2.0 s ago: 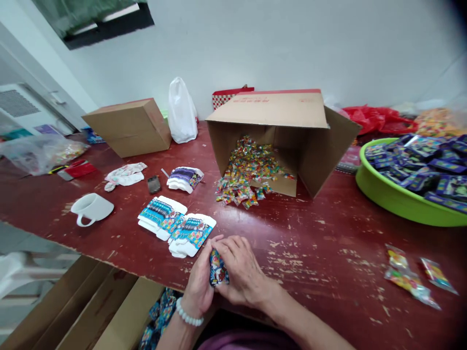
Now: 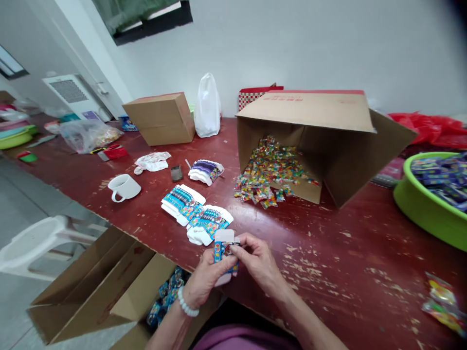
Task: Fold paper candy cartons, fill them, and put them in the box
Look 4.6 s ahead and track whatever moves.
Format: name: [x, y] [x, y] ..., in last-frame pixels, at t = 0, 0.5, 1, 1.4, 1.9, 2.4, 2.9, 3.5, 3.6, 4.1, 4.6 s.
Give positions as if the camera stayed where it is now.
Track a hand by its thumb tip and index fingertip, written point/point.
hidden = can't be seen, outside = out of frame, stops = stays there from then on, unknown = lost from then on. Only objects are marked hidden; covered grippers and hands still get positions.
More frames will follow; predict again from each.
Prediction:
blue printed candy carton: [225, 256] [231, 259] [228, 267] [227, 264] [230, 262] [233, 259] [226, 273] [241, 260] [244, 269] [241, 267] [230, 262]
small clear candy packet: hidden hidden hidden hidden hidden hidden [272, 199] [258, 245] [255, 251] hidden hidden
left hand: [237, 256]/[239, 256] [231, 250]/[228, 236] [229, 245]/[222, 229] [221, 236]/[235, 233] [226, 236]/[239, 234] [234, 236]/[235, 230] [229, 265]/[226, 248] [241, 265]/[237, 247] [250, 280]/[249, 260] [252, 278]/[253, 249] [230, 235]/[235, 236]
right hand: [231, 246]/[231, 251] [238, 239]/[235, 239] [234, 242]/[235, 244] [233, 245]/[236, 252] [233, 242]/[237, 247] [239, 233]/[239, 233] [270, 202]/[272, 202] [256, 247]/[255, 239] [255, 248]/[256, 242] [246, 247]/[243, 245] [243, 249]/[241, 245]

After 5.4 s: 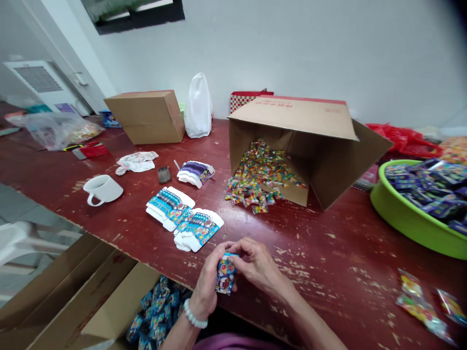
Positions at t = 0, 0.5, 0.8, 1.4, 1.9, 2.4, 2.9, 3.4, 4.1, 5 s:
blue printed candy carton: [225, 274] [221, 274] [209, 274] hidden hidden hidden hidden hidden hidden hidden
blue printed candy carton: [205, 228] [205, 228] [205, 228] [204, 227] [202, 275] [208, 279] [218, 259] [219, 276] [214, 277] [214, 275]
left hand: [224, 247]/[233, 241] [220, 248]/[228, 244] [207, 247]/[214, 241] [149, 289]/[151, 282] [195, 262]/[215, 260] [215, 281]/[225, 280] [218, 259]/[206, 236] [218, 260]/[219, 254] [213, 249]/[226, 244] unknown
right hand: [229, 257]/[229, 256] [218, 282]/[220, 260] [212, 290]/[205, 253] [206, 231]/[217, 217] [214, 244]/[216, 245] [215, 272]/[212, 248] [224, 245]/[226, 234] [226, 250]/[228, 256] [223, 257]/[221, 261] [221, 262]/[218, 262]

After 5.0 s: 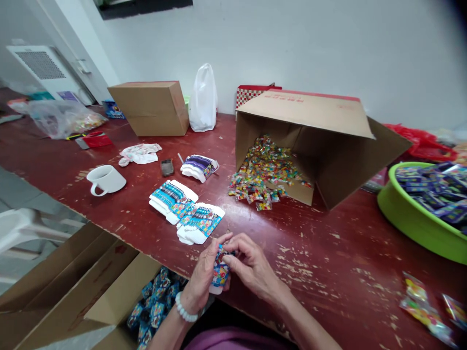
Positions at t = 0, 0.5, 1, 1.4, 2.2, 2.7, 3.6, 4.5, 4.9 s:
blue printed candy carton: [220, 270] [218, 262] [209, 250] [229, 271] [221, 269] [223, 271] [213, 268] hidden hidden
blue printed candy carton: [207, 221] [207, 221] [207, 221] [207, 221] [207, 221] [207, 221] [207, 221] [207, 220] [210, 266]
small clear candy packet: [263, 205] [264, 206] [244, 233] hidden hidden hidden hidden hidden hidden
right hand: [226, 257]/[222, 257] [263, 206]/[267, 202] [253, 226]/[255, 222] [237, 251]/[234, 249] [231, 254]/[230, 255] [232, 255]/[231, 257] [216, 289]/[212, 246] [216, 217]/[220, 213] [221, 236]/[221, 236]

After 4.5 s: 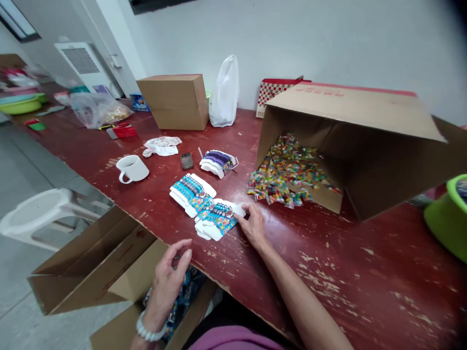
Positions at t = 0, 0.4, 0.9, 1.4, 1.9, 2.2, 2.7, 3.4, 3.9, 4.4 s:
blue printed candy carton: [227, 217] [237, 267] [240, 268] [246, 255] [248, 271] [245, 273] [243, 273] [245, 273] [234, 264] [239, 257]
small clear candy packet: hidden hidden hidden hidden hidden hidden hidden hidden [290, 199] [266, 236]
left hand: [192, 250]/[190, 242] [235, 266]/[253, 261] [253, 268]/[254, 268] [246, 256]/[230, 227] [245, 252]/[246, 250] [243, 248]/[237, 233] [236, 240]/[251, 240] [245, 244]/[247, 235] [239, 260]/[234, 241] [239, 258]/[230, 238]
right hand: [236, 214]/[239, 210] [246, 236]/[245, 236] [245, 259]/[241, 246] [251, 244]/[254, 231] [252, 248]/[253, 238] [252, 245]/[254, 247] [245, 250]/[245, 250] [250, 247]/[245, 247] [287, 204]/[287, 195] [272, 235]/[274, 228]

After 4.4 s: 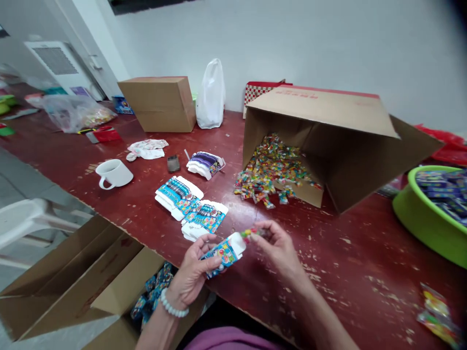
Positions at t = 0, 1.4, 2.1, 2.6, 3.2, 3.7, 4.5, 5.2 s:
blue printed candy carton: [222, 256] [230, 265] [230, 271] [222, 272] hidden hidden hidden hidden
blue printed candy carton: [210, 218] [210, 218] [210, 218] [210, 218] [210, 218] [214, 227] [200, 271] [215, 261]
left hand: [223, 257]/[216, 238] [231, 245]/[234, 239] [225, 240]/[242, 238] [223, 246]/[229, 240] [152, 276]/[156, 270] [183, 244]/[185, 235] [218, 270]/[223, 271] [219, 257]/[215, 238]
right hand: [255, 232]/[257, 226] [237, 253]/[238, 246] [235, 252]/[236, 255] [224, 291]/[221, 251] [212, 225]/[222, 204] [225, 215]/[227, 217] [211, 257]/[207, 246] [225, 244]/[225, 240]

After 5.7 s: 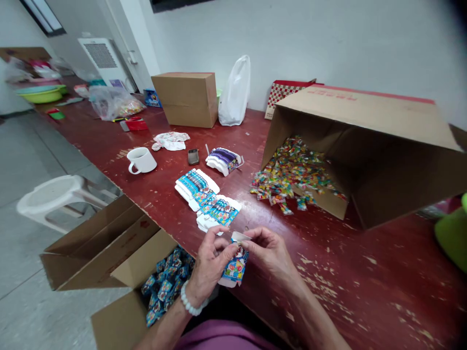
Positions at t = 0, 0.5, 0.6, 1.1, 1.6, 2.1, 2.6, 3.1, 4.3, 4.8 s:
blue printed candy carton: [234, 265] [230, 262] [231, 262] [233, 262] [237, 263] [239, 258] [232, 247] [247, 251] [242, 265] [242, 265]
small clear candy packet: [286, 209] [286, 209] [286, 209] [286, 209] [286, 209] [286, 209] [285, 212] [264, 251] hidden hidden
left hand: [238, 245]/[231, 232] [229, 235]/[244, 244] [230, 234]/[244, 242] [229, 231]/[243, 231] [230, 233]/[250, 246] [242, 237]/[244, 228] [237, 239]/[227, 226] [246, 253]/[238, 239] [240, 236]/[252, 243] [242, 238]/[249, 237]

